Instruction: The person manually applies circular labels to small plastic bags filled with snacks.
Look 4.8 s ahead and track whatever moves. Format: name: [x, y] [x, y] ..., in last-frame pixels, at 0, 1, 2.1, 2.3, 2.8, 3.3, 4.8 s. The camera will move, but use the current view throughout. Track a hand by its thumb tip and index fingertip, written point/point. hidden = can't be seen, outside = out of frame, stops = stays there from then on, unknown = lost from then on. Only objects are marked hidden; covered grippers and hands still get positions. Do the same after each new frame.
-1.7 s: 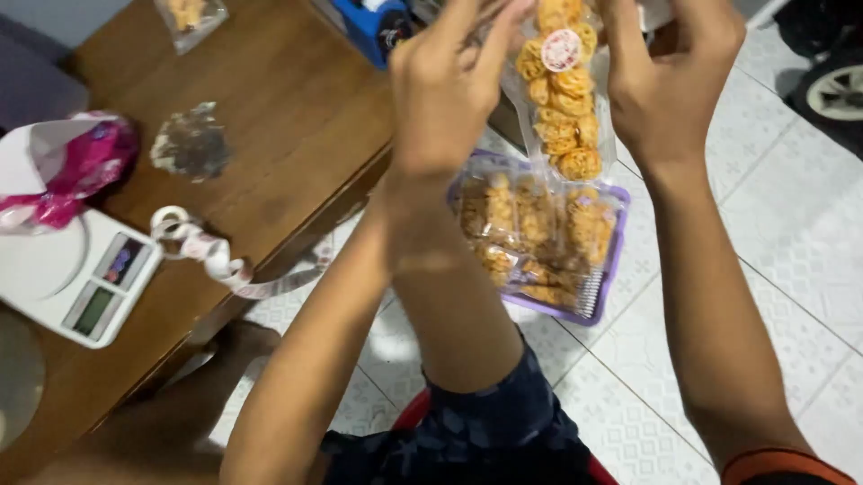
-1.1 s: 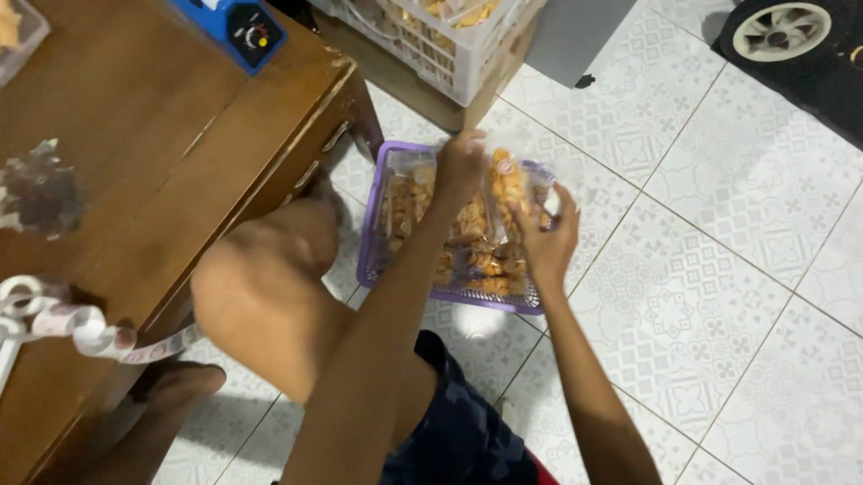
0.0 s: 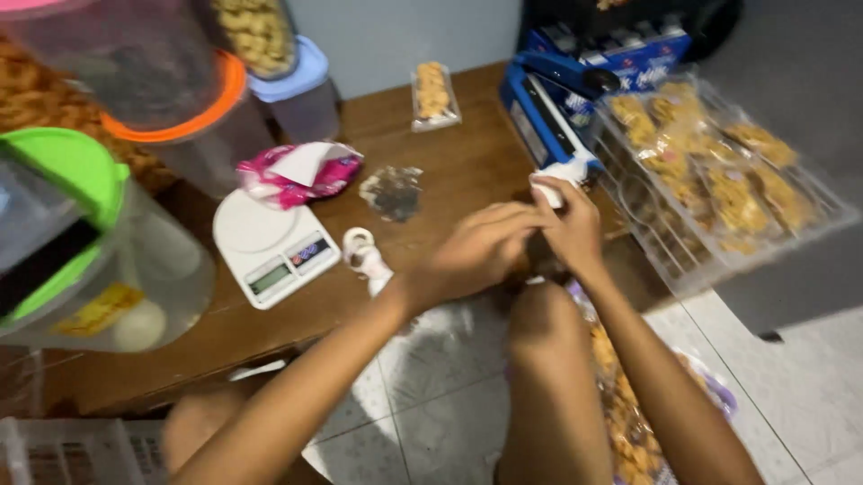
unlabelled clear snack bag: [433, 93] [433, 93] [423, 216] [413, 208] [403, 197] [415, 195] [429, 246]
white tissue: [558, 181] [512, 117] [479, 121] [472, 125] [467, 142] [455, 140] [421, 226]
left hand: [529, 228]/[551, 219] [431, 259]/[440, 247] [443, 219]/[412, 188] [416, 198]/[393, 179] [375, 179]/[413, 165] [406, 189]/[411, 171] [393, 185]/[396, 169]
right hand: [533, 192]/[533, 178] [489, 116]/[496, 116] [483, 127]/[482, 98] [475, 140]/[487, 73] [454, 162]/[456, 132] [461, 145]/[468, 117] [443, 183]/[431, 163]

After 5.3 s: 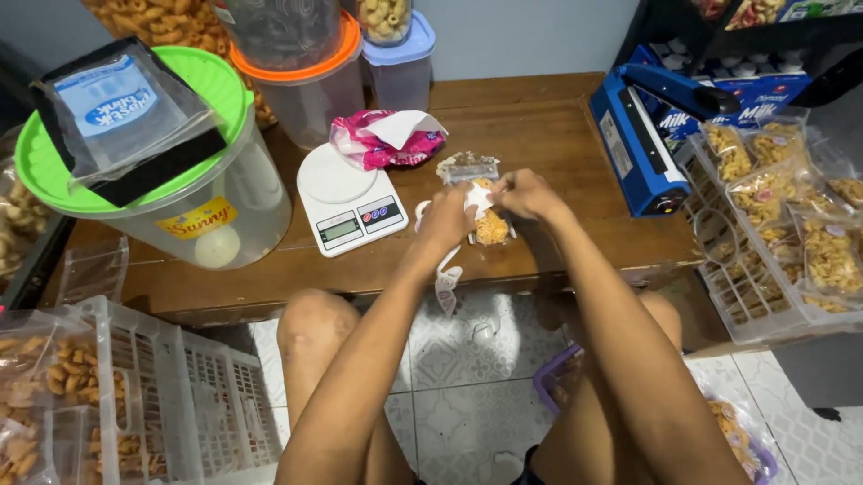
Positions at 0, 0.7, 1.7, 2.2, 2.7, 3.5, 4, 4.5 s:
white tissue: [477, 199] [481, 170] [491, 147] [469, 149] [453, 150] [457, 162] [396, 131] [452, 154]
left hand: [477, 211]/[472, 190] [483, 176]/[479, 172] [486, 152]/[478, 137] [454, 140]/[455, 141] [449, 135]/[446, 136] [434, 138]/[434, 140] [372, 128]/[375, 134] [446, 137]/[445, 132]
right hand: [491, 201]/[489, 196] [495, 173]/[491, 148] [508, 160]/[522, 107] [503, 162]/[505, 150] [479, 195]/[475, 189] [502, 200]/[493, 205] [560, 221]/[567, 226] [459, 196]/[477, 213]

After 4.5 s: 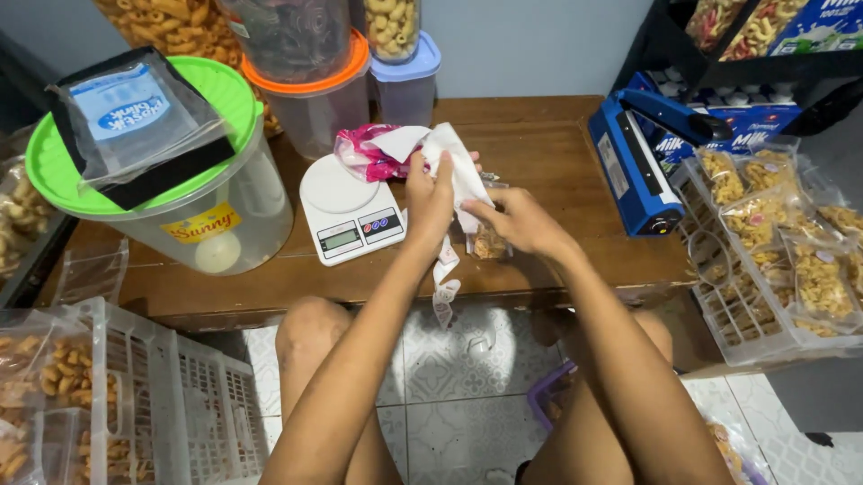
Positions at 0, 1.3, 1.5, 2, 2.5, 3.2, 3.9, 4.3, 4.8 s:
white tissue: [456, 168] [424, 155] [440, 162] [454, 143] [489, 146] [515, 174] [513, 179] [505, 159] [503, 150]
left hand: [450, 152]/[449, 147] [409, 140]/[438, 141] [430, 155]/[446, 146] [452, 163]/[439, 132] [464, 168]/[459, 133] [480, 177]/[505, 162] [467, 171]/[479, 160] [492, 164]/[475, 145] [494, 163]/[495, 138]
right hand: [462, 210]/[479, 227] [468, 180]/[470, 157] [472, 182]/[476, 177] [453, 166]/[456, 154] [529, 137]/[527, 131] [534, 158]/[528, 150] [539, 169]/[540, 150] [525, 164]/[560, 99] [510, 166]/[516, 142]

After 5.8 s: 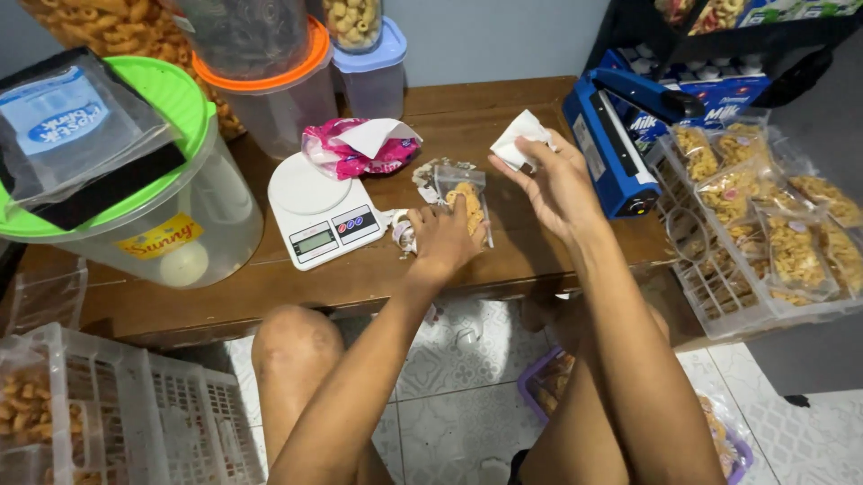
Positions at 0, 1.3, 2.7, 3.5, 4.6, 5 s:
unlabelled clear snack bag: [465, 206] [430, 156] [375, 143] [412, 153] [418, 160] [389, 139]
white tissue: [520, 140] [440, 137] [397, 169] [426, 118] [435, 112] [393, 150]
left hand: [487, 227]/[461, 200] [403, 110]/[423, 77] [323, 115]/[356, 72] [376, 131]/[405, 92] [377, 129]/[406, 99] [351, 119]/[375, 77]
right hand: [514, 140]/[519, 129] [434, 178]/[437, 139] [396, 221]/[377, 170] [414, 175]/[403, 120] [415, 165]/[411, 113] [396, 192]/[381, 147]

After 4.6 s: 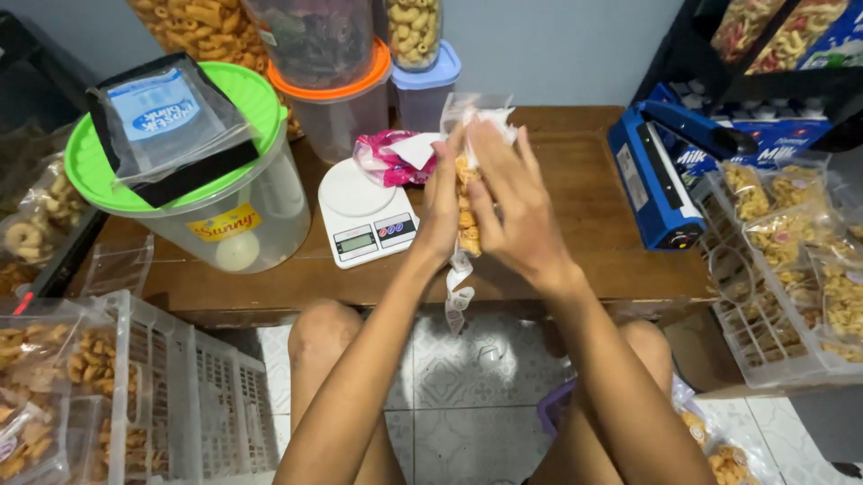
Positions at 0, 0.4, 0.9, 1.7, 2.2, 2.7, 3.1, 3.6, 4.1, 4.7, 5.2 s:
unlabelled clear snack bag: [468, 175] [443, 154] [403, 154] [398, 153] [453, 168] [458, 166] [471, 176] [482, 203] [487, 206] [484, 186] [490, 153]
white tissue: [491, 132] [447, 164] [432, 209] [450, 193] [484, 135] [464, 174] [443, 252] [486, 208] [499, 222] [476, 232] [517, 190]
left hand: [435, 144]/[462, 118] [413, 133]/[436, 96] [346, 133]/[371, 93] [336, 134]/[380, 88] [410, 137]/[452, 96] [413, 133]/[458, 96] [431, 133]/[479, 118] [460, 138]/[499, 146] [462, 149]/[510, 151] [440, 140]/[494, 136] [483, 153]/[452, 119]
right hand: [466, 180]/[468, 131] [445, 204]/[437, 161] [436, 252]/[417, 218] [456, 229]/[448, 183] [473, 183]/[485, 124] [444, 230]/[447, 172] [445, 307]/[425, 261] [482, 265]/[470, 211] [486, 280]/[478, 226] [448, 314]/[459, 235] [468, 230]/[516, 174]

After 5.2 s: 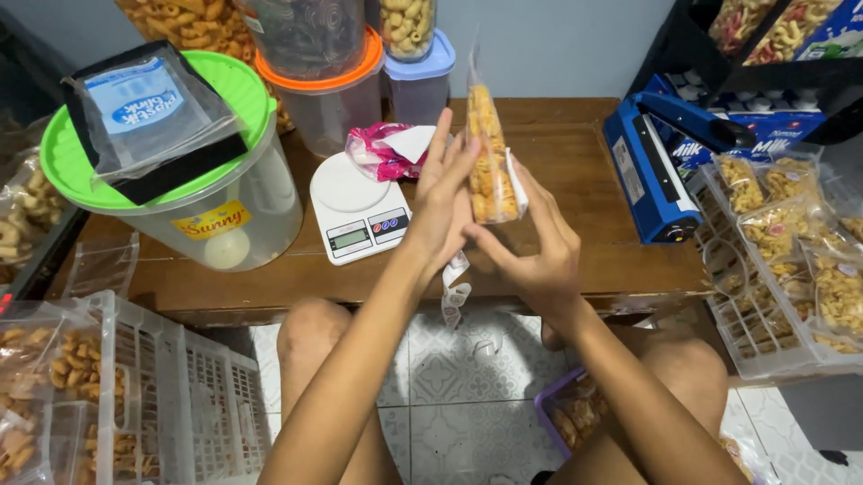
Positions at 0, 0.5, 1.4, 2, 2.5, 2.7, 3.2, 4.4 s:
unlabelled clear snack bag: [488, 145] [419, 145] [428, 151] [471, 172] [436, 144] [413, 145] [416, 140] [494, 165]
white tissue: [516, 185] [495, 199] [462, 187] [485, 130] [453, 199] [452, 222] [454, 209] [516, 136]
left hand: [481, 146]/[448, 110] [405, 127]/[470, 108] [377, 133]/[445, 100] [460, 141]/[483, 123] [399, 119]/[444, 108] [360, 115]/[412, 95] [357, 138]/[405, 89] [484, 163]/[504, 131]
right hand: [466, 226]/[515, 167] [495, 189]/[476, 172] [462, 238]/[462, 181] [469, 192]/[475, 120] [429, 265]/[429, 208] [439, 284]/[434, 228] [436, 276]/[435, 209] [496, 199]/[511, 131]

